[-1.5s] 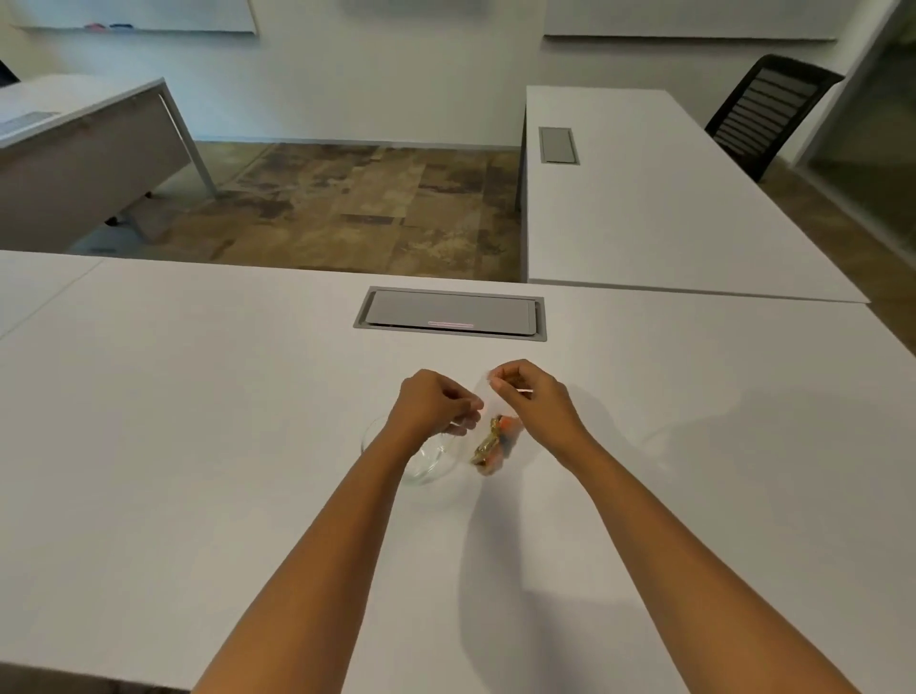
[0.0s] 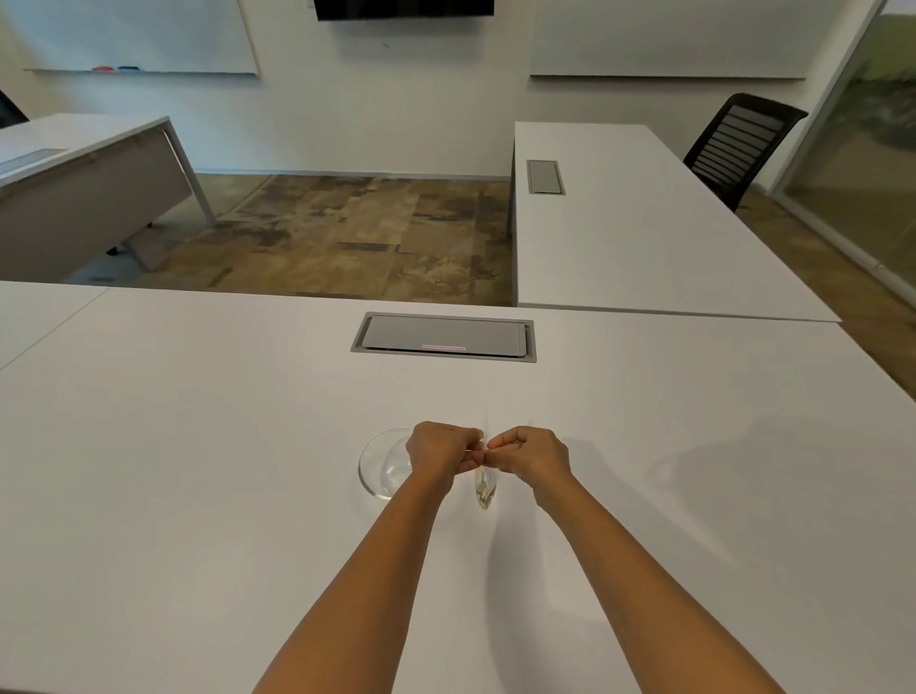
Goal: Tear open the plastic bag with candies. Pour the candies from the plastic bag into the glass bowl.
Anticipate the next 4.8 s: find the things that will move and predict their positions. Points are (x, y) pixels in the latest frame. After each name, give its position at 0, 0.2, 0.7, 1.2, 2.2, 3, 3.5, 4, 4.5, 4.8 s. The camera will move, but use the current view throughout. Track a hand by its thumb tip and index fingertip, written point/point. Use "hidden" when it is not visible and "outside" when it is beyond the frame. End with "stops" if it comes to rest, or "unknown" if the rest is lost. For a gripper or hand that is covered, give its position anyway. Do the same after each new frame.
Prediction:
clear plastic bag: (485, 472) (489, 478) (483, 468) (488, 462) (479, 449) (472, 409) (456, 424) (431, 432) (418, 436) (412, 439)
colorful wrapped candies: (485, 491) (489, 495) (482, 483) (487, 476) (477, 448) (472, 420) (464, 435) (431, 445) (425, 442) (425, 440)
left hand: (481, 437)/(479, 445) (491, 443)/(486, 446) (489, 448)/(484, 440) (483, 441)/(489, 440) (455, 427)/(457, 424) (445, 375)/(452, 368) (415, 399)/(425, 396) (403, 403)/(411, 404) (382, 415)/(389, 417) (374, 432)/(377, 436)
right hand: (474, 452)/(489, 448) (470, 457)/(488, 452) (486, 436)/(485, 443) (496, 428)/(494, 434) (500, 432)/(507, 432) (494, 403)/(492, 400) (491, 413)/(487, 405) (457, 426)/(455, 420) (458, 419)/(456, 417) (439, 420)/(432, 415)

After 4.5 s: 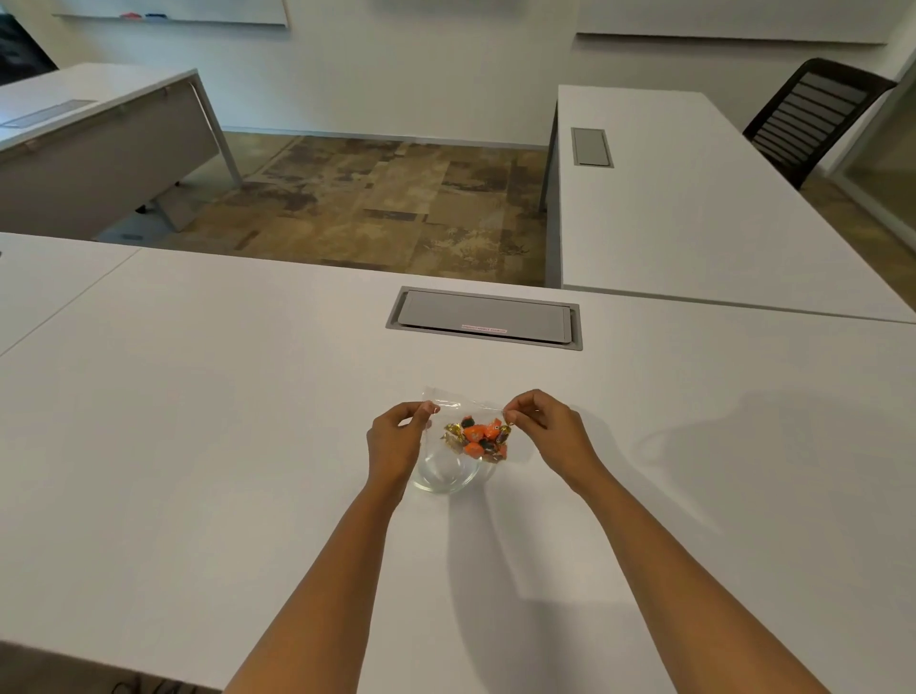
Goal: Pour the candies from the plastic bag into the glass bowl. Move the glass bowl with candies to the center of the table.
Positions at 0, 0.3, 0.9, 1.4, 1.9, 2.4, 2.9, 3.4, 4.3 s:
clear plastic bag: (467, 428) (459, 431) (444, 432) (438, 429) (438, 423) (445, 409) (472, 454) (463, 513) (444, 568)
colorful wrapped candies: (478, 438) (477, 435) (446, 442) (442, 459) (440, 471) stops
left hand: (430, 404)/(435, 406) (419, 420)/(420, 424) (417, 443)/(417, 439) (412, 448)/(421, 443) (413, 442)/(424, 437) (422, 422)/(423, 421) (440, 451)/(434, 431) (425, 492)/(417, 482) (392, 542)/(392, 529)
right hand: (511, 413)/(508, 410) (490, 413)/(484, 407) (455, 399)/(452, 389) (442, 395)/(434, 385) (461, 404)/(451, 392) (482, 393)/(478, 381) (518, 436)/(512, 433) (510, 490)/(503, 487) (489, 549)/(485, 535)

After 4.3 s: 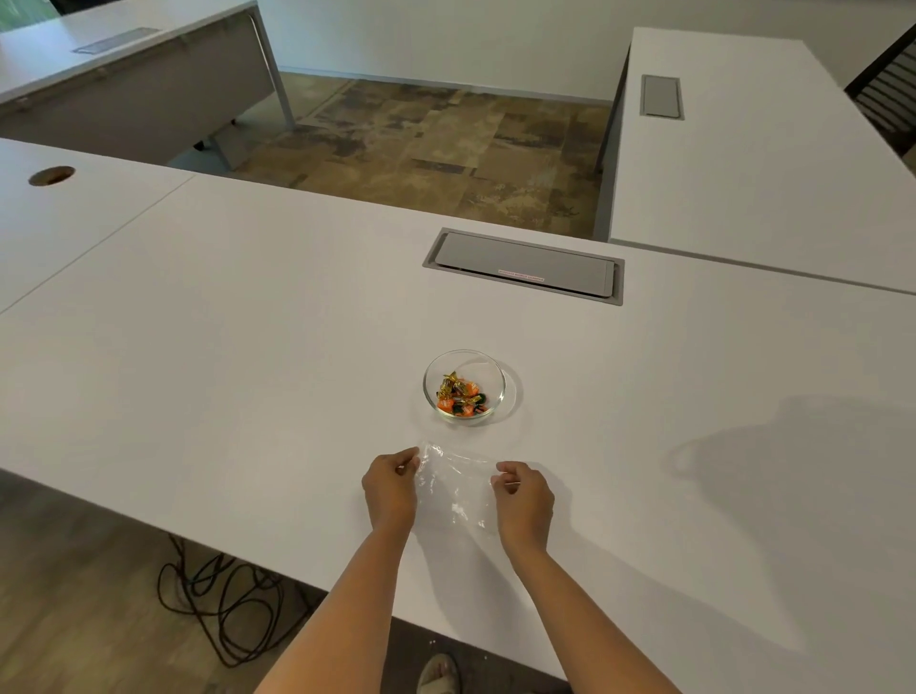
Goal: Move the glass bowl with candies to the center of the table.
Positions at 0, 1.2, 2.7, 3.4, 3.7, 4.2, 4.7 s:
glass bowl: (464, 386) (464, 386) (676, 334) (753, 364) (758, 371) stops
colorful wrapped candies: (461, 396) (461, 396) (668, 345) (748, 371) (753, 378) stops
left hand: (411, 459)/(412, 449) (412, 376)/(413, 373) (624, 318)/(630, 318) (707, 354)/(703, 345) (714, 362)/(710, 353) (717, 365)/(712, 357) (724, 367)/(719, 362)
right hand: (503, 477)/(500, 465) (469, 426)/(513, 375) (667, 382)/(703, 328) (753, 406)/(772, 356) (761, 412)/(775, 363) (766, 417)/(775, 365) (777, 414)/(805, 371)

